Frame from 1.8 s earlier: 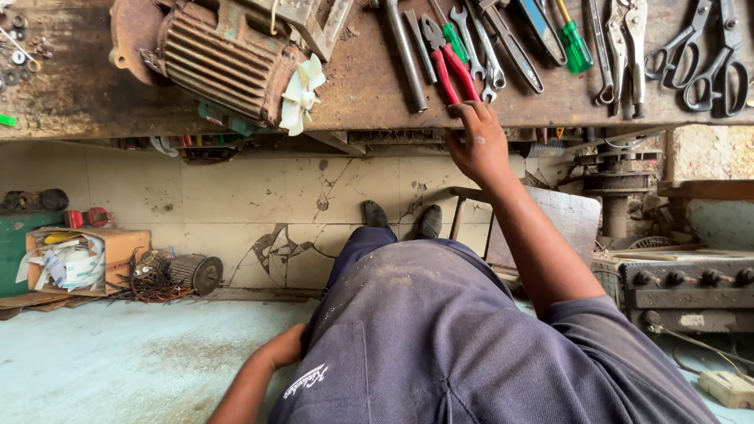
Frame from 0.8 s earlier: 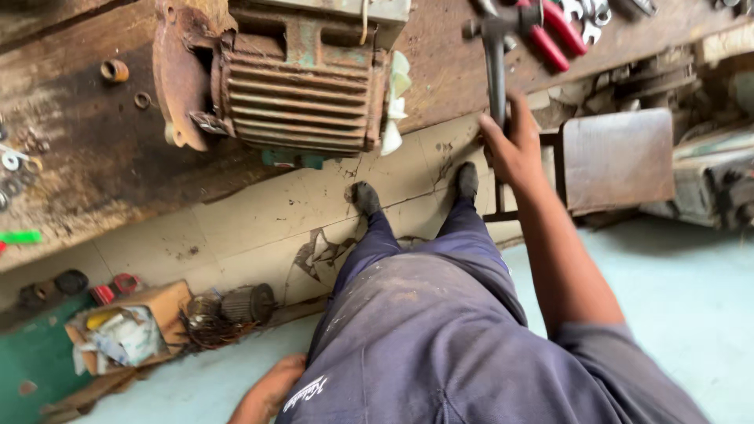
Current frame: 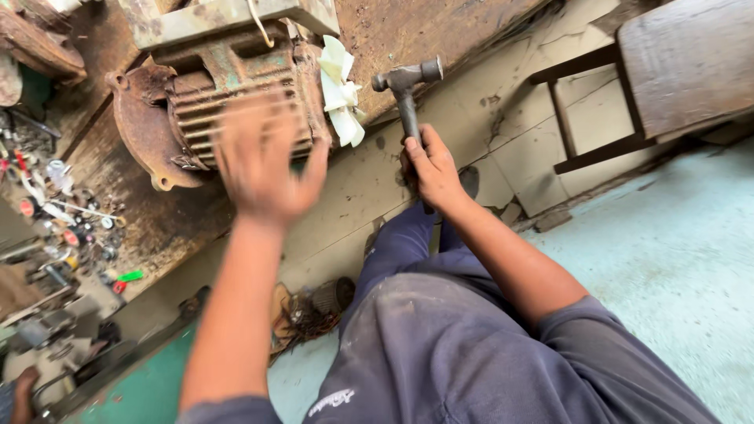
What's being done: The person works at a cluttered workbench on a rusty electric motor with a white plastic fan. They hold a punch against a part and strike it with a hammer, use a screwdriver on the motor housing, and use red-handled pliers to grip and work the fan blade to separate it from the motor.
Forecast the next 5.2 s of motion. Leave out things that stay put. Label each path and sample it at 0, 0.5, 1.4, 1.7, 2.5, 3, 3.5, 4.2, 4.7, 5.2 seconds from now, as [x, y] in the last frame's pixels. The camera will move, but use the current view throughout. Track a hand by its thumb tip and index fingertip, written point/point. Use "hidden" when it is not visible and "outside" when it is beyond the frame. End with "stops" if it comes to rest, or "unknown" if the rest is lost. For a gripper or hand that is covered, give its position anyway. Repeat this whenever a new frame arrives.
ball-peen hammer: [408, 115] [390, 122] [398, 119] [417, 113] [423, 107] [427, 111] [418, 109] [403, 112] [397, 117] [423, 92]
left hand: [317, 152]/[296, 134] [305, 67]/[280, 5] [309, 61]/[280, 6] [304, 58]/[277, 2] [307, 53]/[279, 1] [307, 54]/[286, 15] [311, 51]/outside [311, 46]/outside unknown
right hand: [411, 142]/[409, 148] [396, 140]/[394, 145] [403, 128]/[402, 135] [407, 133]/[403, 142] [403, 125]/[399, 134] [403, 123]/[402, 132] [404, 122]/[402, 130] [406, 120]/[403, 128] [400, 120]/[399, 128] [418, 102]/[426, 107]

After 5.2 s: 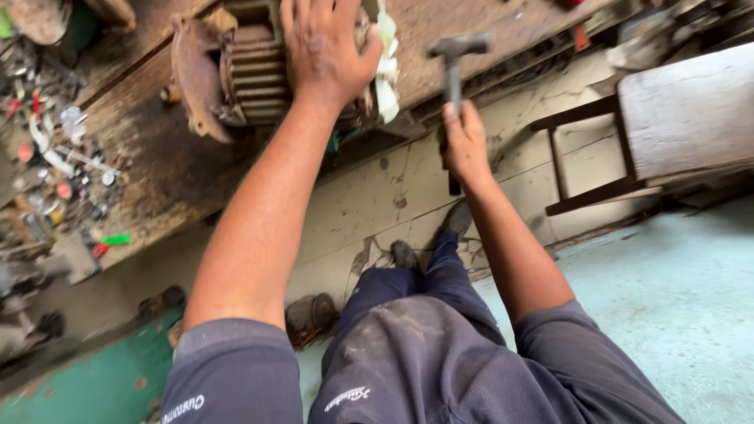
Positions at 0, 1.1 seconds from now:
ball-peen hammer: [454, 92] outside
right hand: [442, 107]/[447, 115] outside

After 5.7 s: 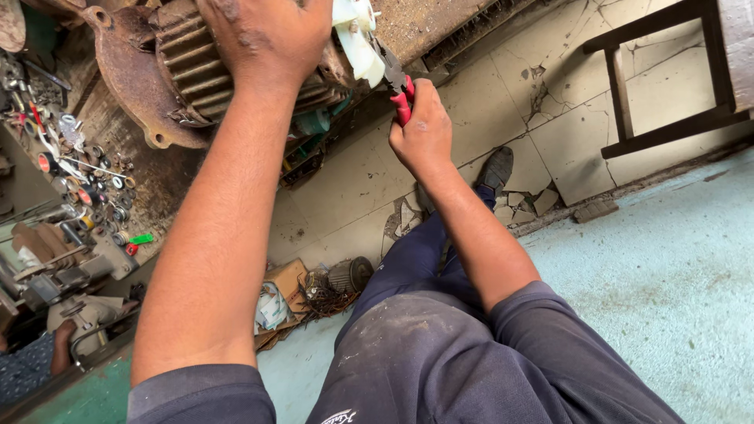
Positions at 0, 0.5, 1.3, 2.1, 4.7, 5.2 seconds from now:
red-handled pliers: [399, 92] [407, 98] [405, 93] [415, 90] [385, 88] [385, 82]
right hand: [400, 115]/[412, 92] [399, 126]/[405, 97] [404, 116]/[413, 94] [407, 119]/[422, 71] [387, 120]/[394, 89] [387, 106]/[405, 81]

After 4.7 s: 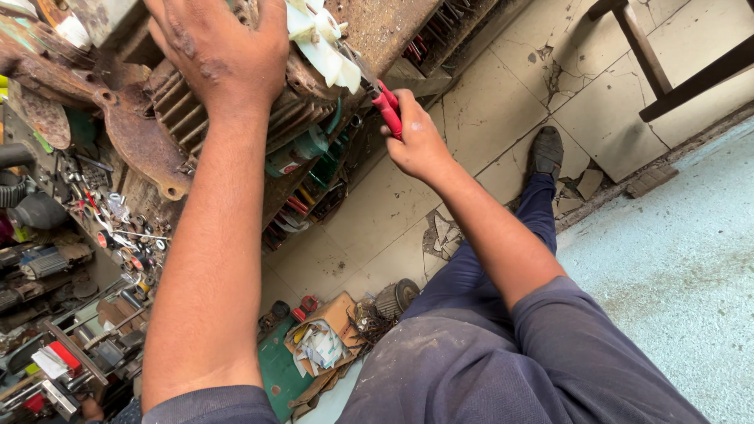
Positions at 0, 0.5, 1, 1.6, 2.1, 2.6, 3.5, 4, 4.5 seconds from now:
red-handled pliers: [382, 99] [381, 93] [381, 101] [382, 95] [393, 101] [396, 116] [397, 143] [388, 148] [389, 154]
right hand: [391, 130]/[391, 98] [389, 117]/[400, 88] [381, 135]/[389, 102] [392, 125]/[406, 86] [398, 149]/[382, 112] [433, 159]/[383, 158] [441, 156]/[409, 188] [424, 165]/[409, 184] [399, 183]/[405, 183]

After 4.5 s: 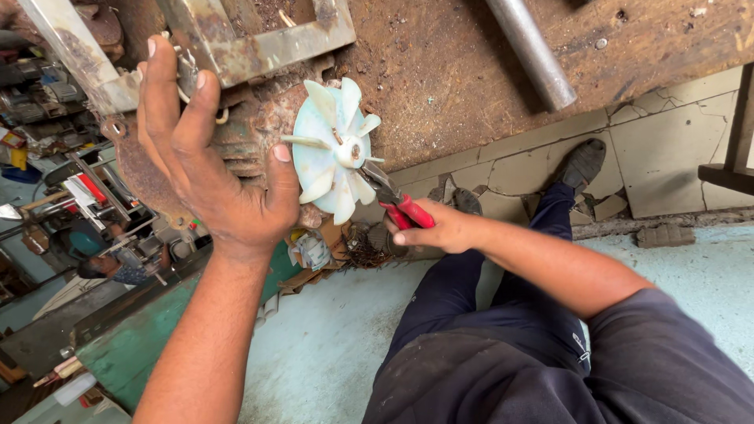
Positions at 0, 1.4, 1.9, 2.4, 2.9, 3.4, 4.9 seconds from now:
red-handled pliers: [396, 203] [406, 184] [405, 187] [497, 197] [707, 16] outside hidden
left hand: [279, 137]/[206, 76] [303, 124]/[223, 66] [297, 125]/[221, 68] [308, 117]/[244, 58] [340, 83]/[282, 9] [308, 202]/[277, 189] [393, 102]/[414, 68]
right hand: [395, 242]/[402, 236] [416, 226]/[402, 222] [409, 227]/[399, 223] [491, 248]/[473, 209] [707, 113]/[713, 6] [576, 7]/outside unknown

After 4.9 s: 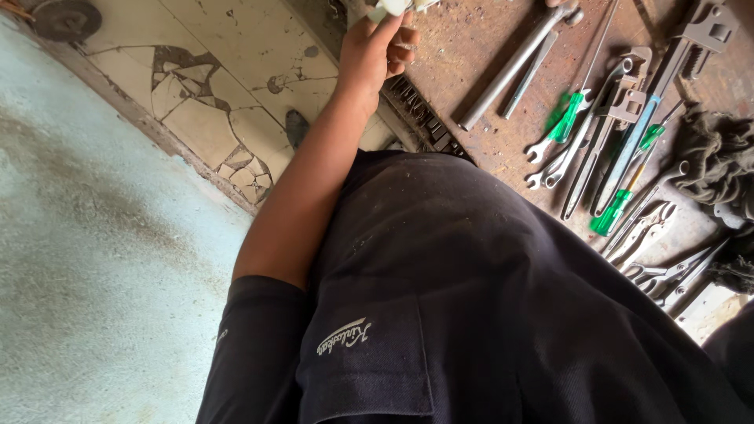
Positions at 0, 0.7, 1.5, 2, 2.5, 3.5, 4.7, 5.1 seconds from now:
left hand: [397, 9]/[409, 17] outside/[414, 22] outside/[439, 16] [422, 6]/[427, 25] [426, 3]/[426, 22] [426, 7]/[421, 22] outside outside

